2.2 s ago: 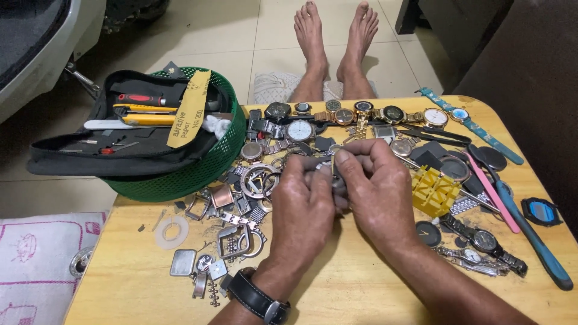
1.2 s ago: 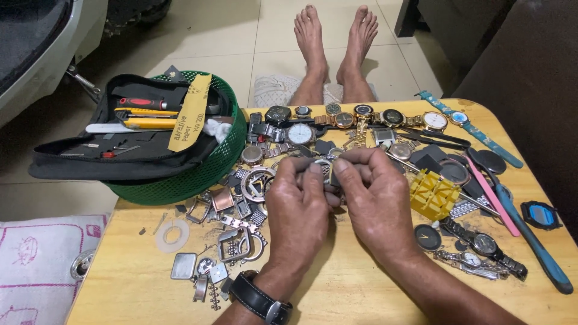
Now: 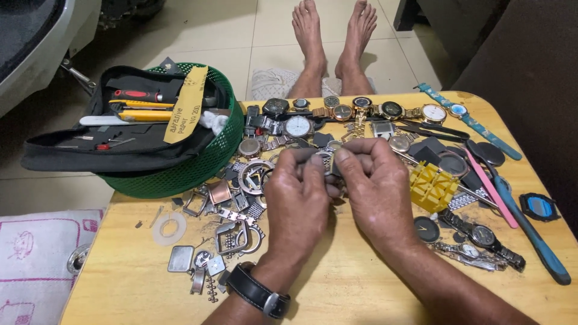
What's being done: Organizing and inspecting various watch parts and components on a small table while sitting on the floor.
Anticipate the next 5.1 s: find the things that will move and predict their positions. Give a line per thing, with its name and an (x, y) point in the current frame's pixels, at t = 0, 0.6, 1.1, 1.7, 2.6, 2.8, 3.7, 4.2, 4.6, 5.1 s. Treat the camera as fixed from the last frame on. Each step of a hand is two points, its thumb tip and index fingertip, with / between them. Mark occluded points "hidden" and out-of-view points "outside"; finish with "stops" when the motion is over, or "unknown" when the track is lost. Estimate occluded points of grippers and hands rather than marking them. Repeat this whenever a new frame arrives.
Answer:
silver metal watch case: (322, 162) (329, 166) (325, 164) (335, 172) (329, 167) (328, 167) (335, 174) (329, 168) (327, 171) (331, 173)
small folded piece of dark abrasive paper: (334, 165) (336, 159) (340, 161) (339, 158) (341, 154) (344, 158) (338, 158) (334, 158) (335, 162) (336, 164)
left hand: (314, 159)/(321, 152) (324, 166)/(326, 158) (318, 163)/(321, 156) (331, 170)/(337, 162) (320, 164)/(329, 158) (318, 163)/(327, 159) (329, 171)/(339, 168) (319, 166)/(331, 165) stops
right hand: (342, 154)/(346, 148) (347, 149)/(349, 147) (346, 150)/(350, 141) (347, 150)/(347, 143) (351, 161)/(344, 151) (360, 157)/(347, 150) (345, 157)/(341, 149) (342, 156)/(339, 145) (340, 166)/(335, 156) (343, 168)/(337, 159)

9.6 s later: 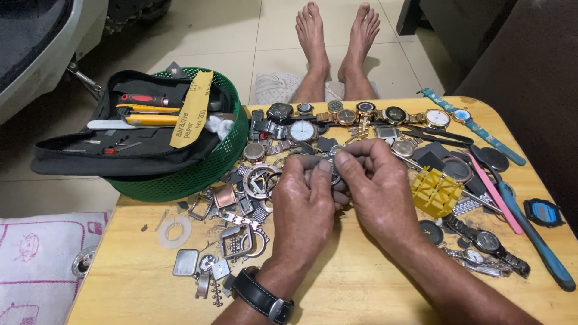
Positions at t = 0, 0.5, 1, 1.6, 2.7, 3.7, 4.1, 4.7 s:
small folded piece of dark abrasive paper: (335, 161) (333, 165) (332, 169) (339, 159) (338, 158) (338, 168) (339, 162) (335, 172)
left hand: (321, 163)/(327, 164) (318, 165)/(326, 168) (313, 161)/(324, 165) (322, 167)/(328, 170) (322, 167)/(328, 168) (328, 168)/(330, 170) (333, 172)/(334, 173) (323, 167)/(324, 165)

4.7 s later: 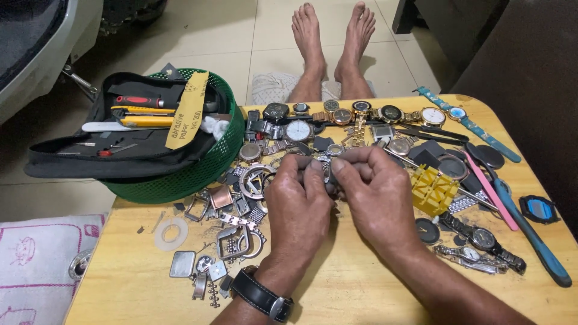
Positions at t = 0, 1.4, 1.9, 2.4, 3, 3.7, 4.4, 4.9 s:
small folded piece of dark abrasive paper: (331, 173) (329, 175) (335, 162) (339, 161) (334, 161) (339, 158) (338, 166) (338, 159)
left hand: (319, 168)/(321, 166) (307, 160)/(319, 164) (322, 170)/(331, 165) (319, 172)/(327, 163) (319, 173)/(329, 171) (327, 171)/(334, 165) (309, 166)/(318, 157) (320, 168)/(327, 162)
right hand: (338, 170)/(339, 161) (334, 168)/(337, 162) (342, 156)/(345, 149) (345, 153)/(351, 147) (339, 155)/(349, 149) (344, 150)/(352, 143) (344, 155)/(352, 146) (343, 150)/(352, 143)

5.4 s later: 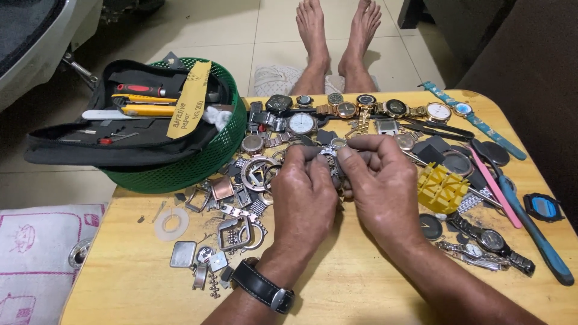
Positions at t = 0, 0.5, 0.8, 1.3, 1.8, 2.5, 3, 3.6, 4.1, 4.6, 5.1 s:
small folded piece of dark abrasive paper: (339, 159) (339, 155) (338, 158) (337, 160) (334, 153) (336, 153) (337, 153) (337, 152) (340, 156) (331, 170) (331, 170)
left hand: (316, 162)/(325, 155) (323, 167)/(329, 159) (321, 165)/(327, 158) (319, 167)/(327, 159) (320, 166)/(328, 160) (327, 171)/(334, 162) (333, 173)/(335, 162) (332, 170)/(334, 163) (334, 175)/(337, 157) (320, 160)/(321, 150) (320, 159)/(318, 148)
right hand: (344, 149)/(352, 143) (345, 147)/(351, 143) (345, 149)/(351, 145) (343, 152)/(352, 146) (341, 145)/(348, 139) (344, 146)/(352, 139) (342, 152)/(347, 142) (340, 153)/(347, 141) (345, 157)/(347, 147) (335, 165)/(334, 155) (334, 164)/(334, 154)

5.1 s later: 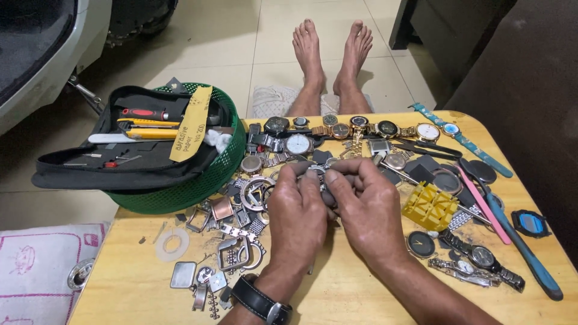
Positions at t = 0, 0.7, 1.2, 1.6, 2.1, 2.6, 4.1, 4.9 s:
small folded piece of dark abrasive paper: (327, 188) (325, 189) (329, 183) (325, 190) (327, 187) (326, 182) (330, 175) (331, 174)
left hand: (316, 177)/(314, 166) (306, 175)/(312, 167) (310, 179)/(316, 165) (305, 174)/(314, 165) (310, 176)/(317, 167) (308, 176)/(316, 167) (312, 178)/(319, 169) (321, 182)/(323, 173)
right hand: (329, 182)/(330, 172) (326, 178)/(335, 170) (332, 174)/(332, 166) (328, 180)/(328, 173) (330, 178)/(330, 170) (330, 173)/(331, 168) (339, 171)/(338, 165) (335, 175)/(337, 166)

